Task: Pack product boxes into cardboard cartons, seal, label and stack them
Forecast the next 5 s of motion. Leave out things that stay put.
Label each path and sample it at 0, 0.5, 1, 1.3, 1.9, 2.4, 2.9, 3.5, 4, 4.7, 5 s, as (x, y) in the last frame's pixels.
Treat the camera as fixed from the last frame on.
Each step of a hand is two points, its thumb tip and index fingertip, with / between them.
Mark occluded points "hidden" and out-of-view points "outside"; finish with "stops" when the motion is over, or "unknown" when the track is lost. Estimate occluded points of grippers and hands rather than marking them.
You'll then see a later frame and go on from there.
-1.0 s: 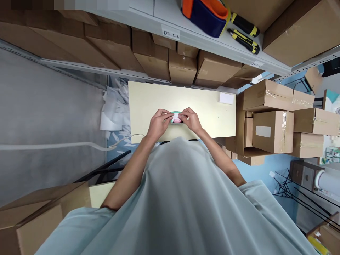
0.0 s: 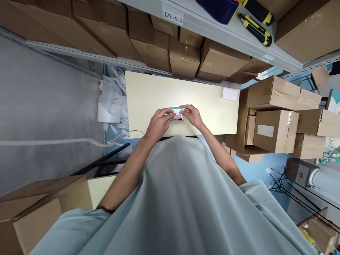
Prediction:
left hand: (170, 117)/(178, 116) (172, 117)/(175, 117) (171, 115)/(171, 109) (170, 115)/(172, 108) (170, 115)/(174, 112) (173, 117)/(172, 114) (171, 115)/(172, 112) (173, 118)/(173, 113) (173, 115)/(174, 109) (175, 113)/(178, 113) (173, 115)/(177, 113)
right hand: (178, 110)/(178, 108) (180, 118)/(180, 117) (176, 113)/(178, 116) (176, 112)/(178, 113) (178, 110)/(176, 111) (174, 119)/(175, 115) (177, 114)/(178, 116) (177, 114)/(178, 115) (178, 111)/(180, 114) (180, 115)/(179, 117) (182, 116)/(182, 115)

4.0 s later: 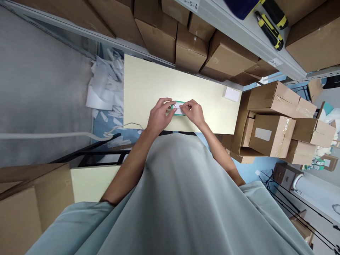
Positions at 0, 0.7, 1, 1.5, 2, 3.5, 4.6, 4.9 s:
left hand: (175, 109)/(177, 103) (177, 107)/(180, 107) (175, 108)/(179, 107) (180, 113)/(182, 110) (178, 112)/(178, 110) (183, 117)/(181, 105) (175, 112)/(173, 105) (176, 112)/(174, 105)
right hand: (180, 105)/(182, 109) (182, 110)/(180, 112) (184, 111)/(184, 110) (184, 109)/(183, 111) (181, 111)/(180, 113) (183, 109)/(183, 110) (183, 114)/(187, 112) (183, 114)/(186, 112)

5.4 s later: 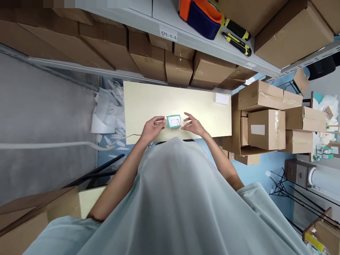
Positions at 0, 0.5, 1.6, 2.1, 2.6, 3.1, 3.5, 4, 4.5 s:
orange and blue tape dispenser: (201, 17) (201, 17) (198, 6) (185, 87) (191, 101) (187, 107) (179, 118) (186, 128) (195, 116)
strip of clear tape: hidden hidden hidden hidden hidden hidden hidden (165, 120) (169, 113)
left hand: (167, 120)/(165, 118) (170, 120)/(169, 115) (169, 49)/(169, 55) (150, 89)/(143, 72) (142, 102)/(148, 92) (149, 112)/(156, 106) (156, 110)/(159, 112) (154, 112)/(155, 115) (154, 118)/(156, 120)
right hand: (181, 128)/(182, 114) (178, 127)/(177, 113) (200, 26)/(205, 11) (188, 106)/(193, 93) (193, 116)/(191, 106) (190, 123)/(193, 115) (180, 129)/(191, 122) (189, 134)/(202, 131) (194, 121)/(204, 120)

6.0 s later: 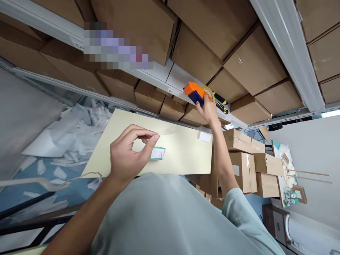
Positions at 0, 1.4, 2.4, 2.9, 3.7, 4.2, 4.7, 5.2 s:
strip of clear tape: (169, 130) (164, 168) (161, 173) (163, 179) (162, 183) (161, 185) (164, 175) (164, 178)
left hand: (156, 136)/(157, 138) (153, 169)/(153, 177) (147, 186)/(151, 197) (145, 184)/(146, 187) unknown
right hand: (196, 102)/(200, 97) (167, 162)/(170, 162) (179, 161)/(176, 154) (182, 177)/(181, 173) (194, 197)/(176, 172) (183, 195)/(174, 184) (179, 176)/(175, 171) (180, 176)/(171, 171)

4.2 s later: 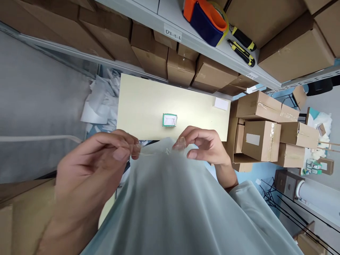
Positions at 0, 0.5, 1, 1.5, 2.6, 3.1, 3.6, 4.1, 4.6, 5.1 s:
strip of clear tape: (158, 151) (163, 140) (166, 143) (167, 141) (167, 130) (168, 121) (169, 120) (168, 120) (170, 119) (168, 117)
left hand: (135, 147)/(127, 151) (143, 140)/(138, 141) (150, 135)/(147, 138) (151, 134)/(148, 136) (155, 124)/(153, 125) (158, 117)/(155, 119) (159, 119)/(157, 120) (160, 119)/(158, 120) (162, 117)/(159, 117) (163, 116)/(162, 112)
right hand: (186, 165)/(179, 151) (181, 142)/(180, 136) (185, 141)/(176, 135) (183, 137)/(183, 137) (175, 123)/(181, 129) (174, 117)/(180, 122) (174, 118)/(180, 121) (173, 117)/(179, 120) (173, 115)/(180, 119) (169, 114)/(177, 118)

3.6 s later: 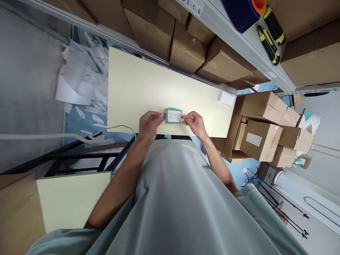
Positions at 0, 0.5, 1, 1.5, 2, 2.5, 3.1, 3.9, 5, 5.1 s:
left hand: (163, 114)/(159, 115) (163, 114)/(160, 115) (166, 111)/(161, 110) (168, 112)/(166, 105) (171, 110)/(167, 108) (181, 119)/(164, 104) (179, 120)/(163, 103) (176, 120)/(159, 104) (175, 118)/(165, 106) (172, 115)/(167, 108)
right hand: (181, 115)/(186, 119) (180, 115)/(186, 117) (180, 113)/(187, 116) (177, 111)/(183, 116) (178, 113)/(183, 118) (178, 113)/(182, 118) (180, 114)/(184, 119) (180, 115)/(182, 119) (181, 116)/(179, 112) (177, 115)/(176, 109)

